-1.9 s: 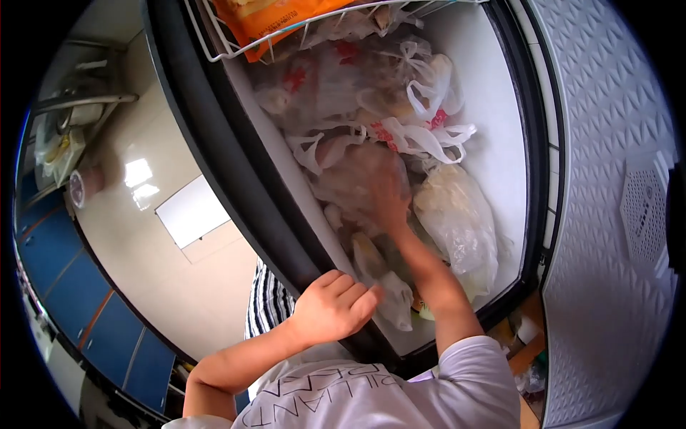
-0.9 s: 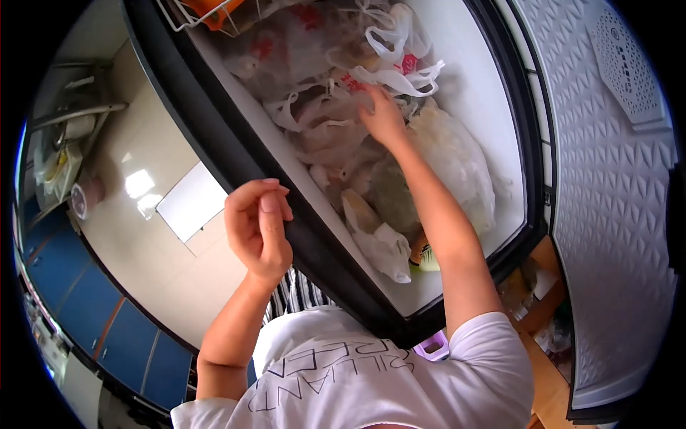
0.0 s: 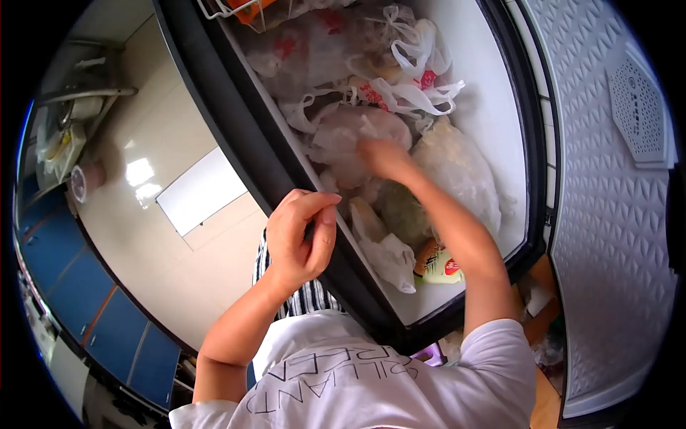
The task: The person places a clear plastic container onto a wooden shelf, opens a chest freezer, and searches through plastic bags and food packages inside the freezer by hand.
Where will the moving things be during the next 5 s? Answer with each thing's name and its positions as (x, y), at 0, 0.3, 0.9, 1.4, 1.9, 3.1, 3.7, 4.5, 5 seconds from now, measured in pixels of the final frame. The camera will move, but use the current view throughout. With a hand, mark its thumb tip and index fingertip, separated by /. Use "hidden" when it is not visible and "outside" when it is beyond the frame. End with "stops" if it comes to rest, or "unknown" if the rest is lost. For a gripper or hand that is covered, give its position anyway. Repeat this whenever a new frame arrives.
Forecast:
large clear bag of frozen meat: (359, 139) (385, 146) (485, 112) (440, 132) outside outside outside outside outside
left hand: (322, 209)/(328, 197) (330, 212)/(333, 202) (358, 227)/(366, 221) (363, 222)/(364, 198) outside unknown
right hand: (364, 156)/(364, 151) (439, 145)/(434, 143) (554, 123)/(539, 114) (514, 121)/(502, 125) unknown

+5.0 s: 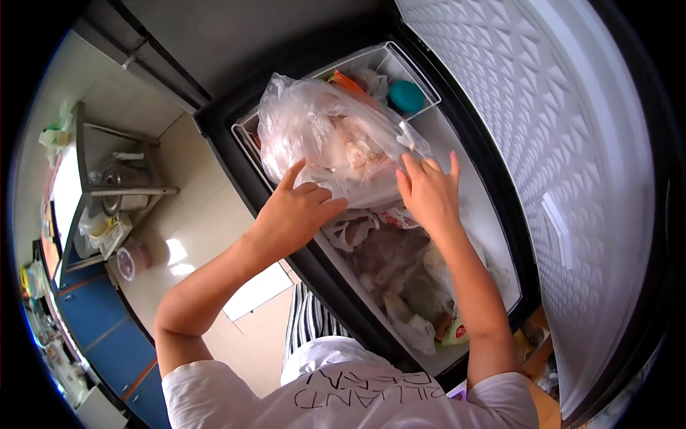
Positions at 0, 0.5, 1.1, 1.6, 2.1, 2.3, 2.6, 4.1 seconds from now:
large clear bag of frozen meat: (330, 142) (326, 140) (321, 139) (321, 136) (325, 134) (330, 135) (313, 132) (344, 141)
chunk of frozen meat: (359, 150) (359, 150) (390, 159) (328, 86) (319, 77) (324, 80) (302, 71) (331, 97)
left hand: (313, 211)/(339, 204) (318, 213)/(337, 197) (379, 183)/(384, 155) (314, 103)/(308, 71) (305, 94)/(297, 63) (311, 100)/(303, 66) (292, 86)/(286, 59) (328, 118)/(326, 79)
right hand: (401, 172)/(406, 160) (391, 173)/(390, 160) (391, 166)/(389, 156) (378, 146)/(376, 136) (386, 164)/(392, 150) (395, 151)/(414, 126) (367, 147)/(370, 114) (430, 138)/(426, 137)

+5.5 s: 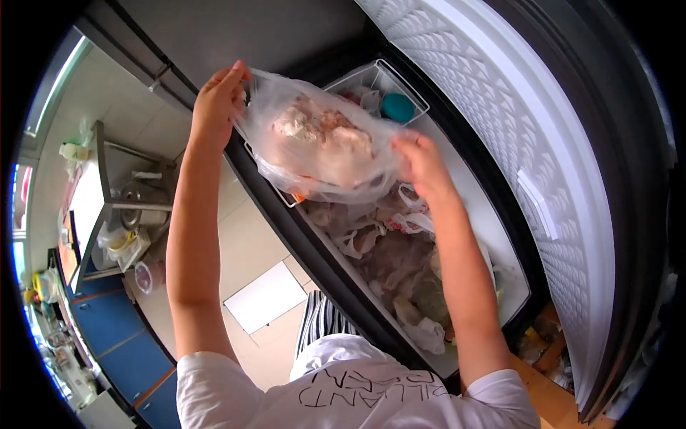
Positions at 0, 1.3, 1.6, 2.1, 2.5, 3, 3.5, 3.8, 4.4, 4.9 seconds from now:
large clear bag of frozen meat: (319, 142) (314, 206) (314, 206) (314, 206) (314, 206) (314, 206) (314, 206) (314, 206) hidden hidden
small clear bag of pale frozen food: hidden (385, 283) (385, 283) (380, 287) (381, 288) (386, 269) (382, 239) (351, 188) (358, 186) (358, 186)
left hand: (236, 62)/(247, 79) (340, 278)/(351, 267) (336, 276)/(348, 265) (337, 276)/(349, 266) (339, 277)/(350, 268) stops
right hand: (393, 139)/(389, 145) (376, 271)/(370, 260) (357, 229)/(352, 216) (380, 283)/(375, 277) (378, 298)/(371, 288) (397, 264)/(395, 256) (398, 232)/(388, 223) (359, 181)/(357, 178) (366, 261)/(362, 256) (404, 278)/(402, 273)

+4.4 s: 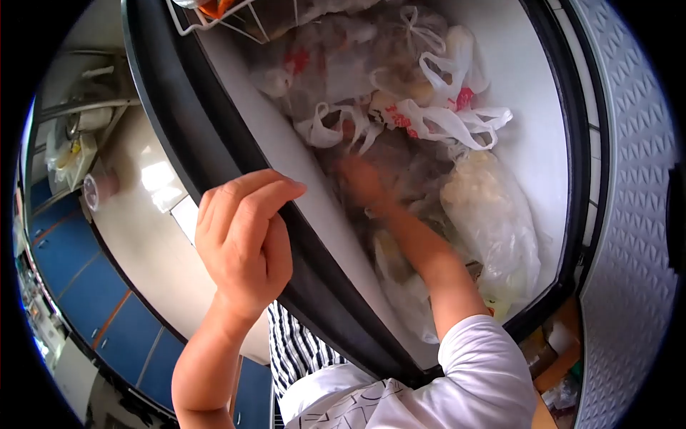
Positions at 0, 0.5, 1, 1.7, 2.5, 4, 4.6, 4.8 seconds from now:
translucent bag of pinkish meat: (391, 163) (391, 163) (391, 163) (391, 163) (392, 164) (395, 239) (395, 244) (394, 248)
right hand: (344, 171)/(339, 161) (395, 206)/(393, 197) (339, 191)/(342, 185) (345, 178)/(346, 174) (354, 159)/(345, 150) (429, 257)/(419, 256) (426, 261)/(416, 260) (438, 254)/(423, 242)

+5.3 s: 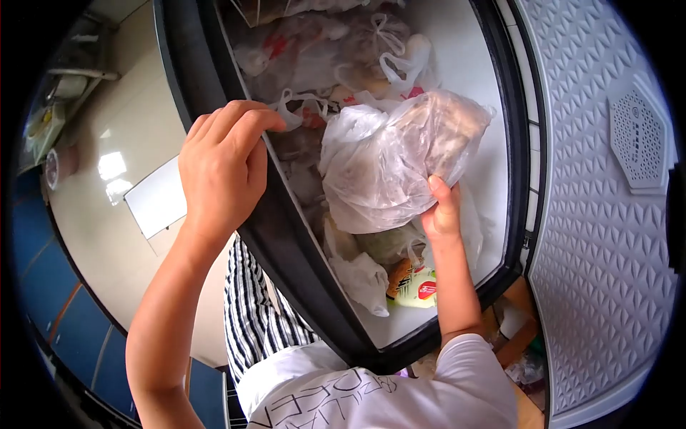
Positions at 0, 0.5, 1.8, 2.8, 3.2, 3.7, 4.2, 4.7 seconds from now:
translucent bag of pinkish meat: (399, 159) (379, 141) (393, 116) (429, 92) (428, 100) stops
small knotted clear bag of meat: hidden hidden hidden (324, 138) (324, 138) (312, 134) (323, 153) (411, 143)
left hand: (250, 136)/(273, 126) (249, 139)/(272, 127) (247, 141)/(271, 133) (252, 141)/(277, 133) (258, 145)/(281, 137) (257, 143)/(280, 141) (261, 142)/(278, 137) (251, 144)/(273, 135)
right hand: (431, 179)/(433, 145) (410, 149)/(411, 131) (409, 123)/(427, 108) (408, 112)/(411, 102) (311, 157)/(313, 148) (300, 152)/(305, 135) (345, 165)/(352, 152) (424, 165)/(398, 141)

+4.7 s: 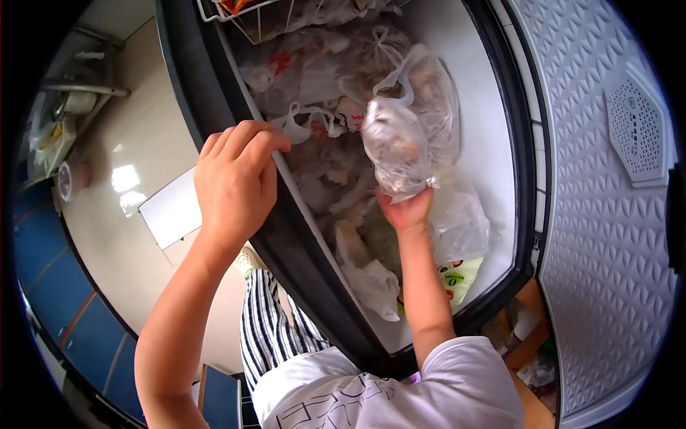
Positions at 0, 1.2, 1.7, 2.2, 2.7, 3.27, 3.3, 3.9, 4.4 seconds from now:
small knotted clear bag of meat: (397, 148) (342, 182) (314, 165) stops
right hand: (427, 170)/(401, 148) (345, 182)/(347, 165) (324, 192)/(320, 176) (317, 189)/(322, 177) (317, 150)/(324, 146) (335, 168)/(340, 157) (335, 164)/(342, 155) (333, 165)/(342, 160) (343, 160)/(352, 163)

